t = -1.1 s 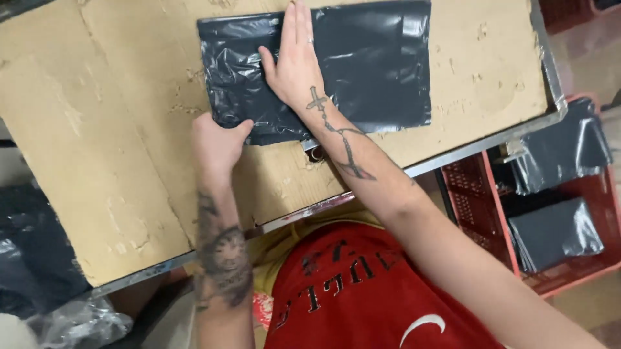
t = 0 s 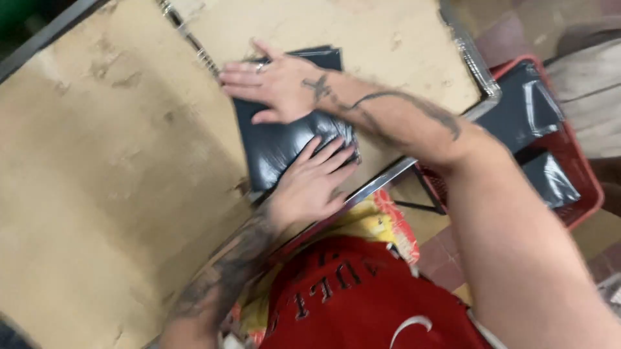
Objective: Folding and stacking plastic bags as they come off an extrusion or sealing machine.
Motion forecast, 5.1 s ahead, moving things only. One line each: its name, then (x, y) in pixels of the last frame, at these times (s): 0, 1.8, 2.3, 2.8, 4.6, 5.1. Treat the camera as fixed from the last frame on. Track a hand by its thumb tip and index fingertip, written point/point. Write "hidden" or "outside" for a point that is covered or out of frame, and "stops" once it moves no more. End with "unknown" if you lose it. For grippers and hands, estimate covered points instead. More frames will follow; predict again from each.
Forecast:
black plastic bag: (294, 124) hidden hidden (535, 203) stops

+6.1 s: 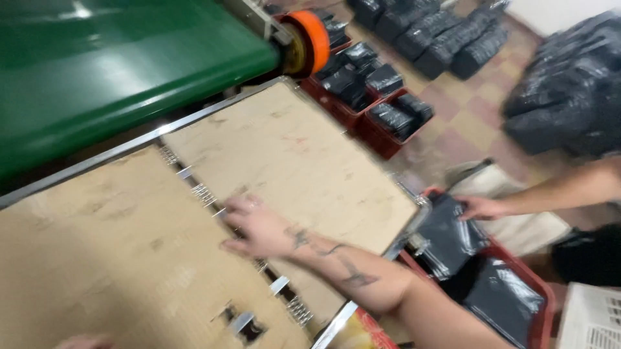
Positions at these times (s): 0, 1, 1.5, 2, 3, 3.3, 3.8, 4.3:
left hand: (123, 339)/(127, 328) (126, 339)/(131, 337) (128, 336)/(132, 335) (127, 337)/(130, 330) (116, 332)/(122, 332) (122, 343)/(124, 344) (117, 342)/(121, 341) outside
right hand: (225, 242)/(234, 221) (231, 241)/(231, 219) (231, 240)/(231, 217) (230, 241)/(231, 218) (236, 237)/(233, 215) (238, 238)/(235, 217) (237, 239)/(234, 216) (232, 240)/(233, 218)

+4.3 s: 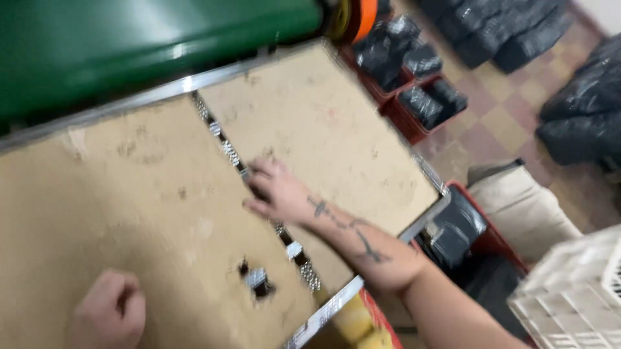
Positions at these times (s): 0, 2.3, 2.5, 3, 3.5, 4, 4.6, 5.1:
left hand: (129, 295)/(135, 299) (104, 267)/(106, 260) (113, 254)/(108, 244) (115, 249)/(117, 247) (115, 250)/(121, 248) (136, 255)/(112, 237) (150, 242)/(110, 223) (139, 246)/(99, 226)
right hand: (244, 203)/(247, 183) (218, 192)/(232, 160) (252, 182)/(264, 149) (246, 194)/(251, 160) (254, 176)/(251, 157) (266, 161)/(271, 135) (249, 171)/(248, 151) (259, 162)/(260, 137)

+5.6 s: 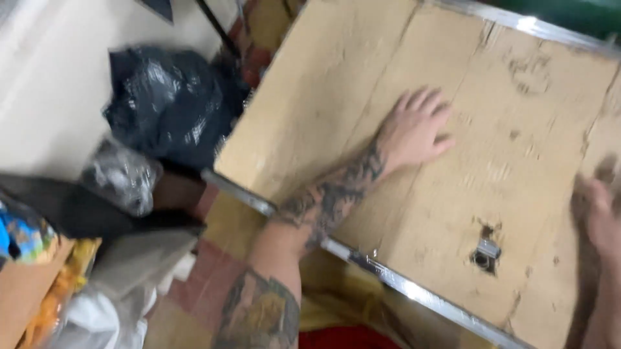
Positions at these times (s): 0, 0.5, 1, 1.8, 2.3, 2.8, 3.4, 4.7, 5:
black plastic bag: hidden hidden hidden hidden hidden hidden hidden (443, 176) (420, 185)
left hand: (456, 134)/(456, 100) (456, 134)/(455, 99) (459, 131)/(457, 99) (459, 133)/(456, 102) (461, 133)/(459, 101) (474, 112)/(451, 107) outside (225, 244)/(244, 226) (272, 172)/(292, 138)
right hand: (597, 178)/(602, 165) (580, 170)/(601, 159) (607, 171)/outside (574, 176)/(599, 161) (572, 176)/(598, 160) (564, 156)/(593, 166) outside outside outside/(592, 224)

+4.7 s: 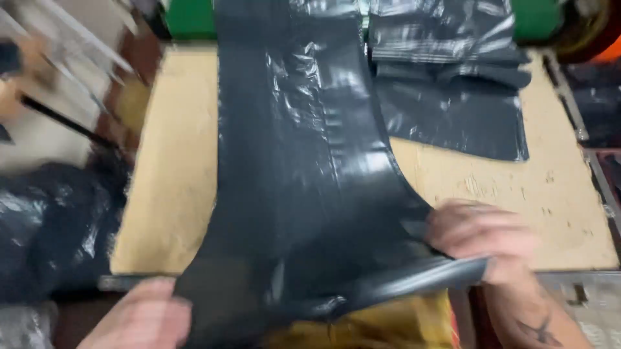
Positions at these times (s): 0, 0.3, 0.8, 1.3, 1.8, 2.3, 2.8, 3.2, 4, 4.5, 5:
black plastic bag: (306, 179) (305, 194) (313, 161) (297, 151) (297, 180) (304, 169) (314, 185) (324, 193) (239, 204) stops
black plastic bag: (448, 78) (448, 78) (448, 78) (448, 78) (448, 78) (448, 78) (448, 78) (448, 78) (477, 98) (575, 171) (413, 198)
left hand: (153, 347)/(167, 315) (168, 247)/(177, 206) (225, 98)/(221, 97) unknown
right hand: (465, 273)/(449, 256) (448, 151)/(436, 162) (352, 96)/(366, 91) (384, 98)/(398, 89) (315, 163)/(301, 140) (244, 145)/(268, 115) (339, 117)/(335, 109) (293, 170)/(281, 142) (407, 235)/(410, 220) (482, 220)/(469, 211) outside

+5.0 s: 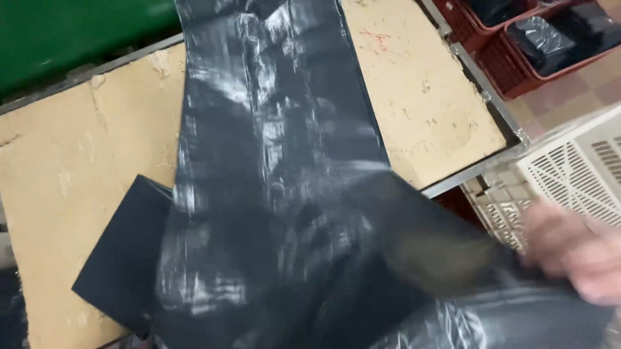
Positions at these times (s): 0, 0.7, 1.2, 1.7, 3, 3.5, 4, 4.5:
black plastic bag: (286, 184) (304, 148) (296, 133) (311, 157) (317, 177) (329, 178) (161, 252) (139, 254)
right hand: (560, 277)/(545, 248) (344, 67)/(349, 71) (340, 50)/(345, 39) (407, 154)/(382, 153) (396, 128)/(383, 108) (329, 152)/(327, 139) (186, 228)/(169, 204) (117, 281)/(107, 225)

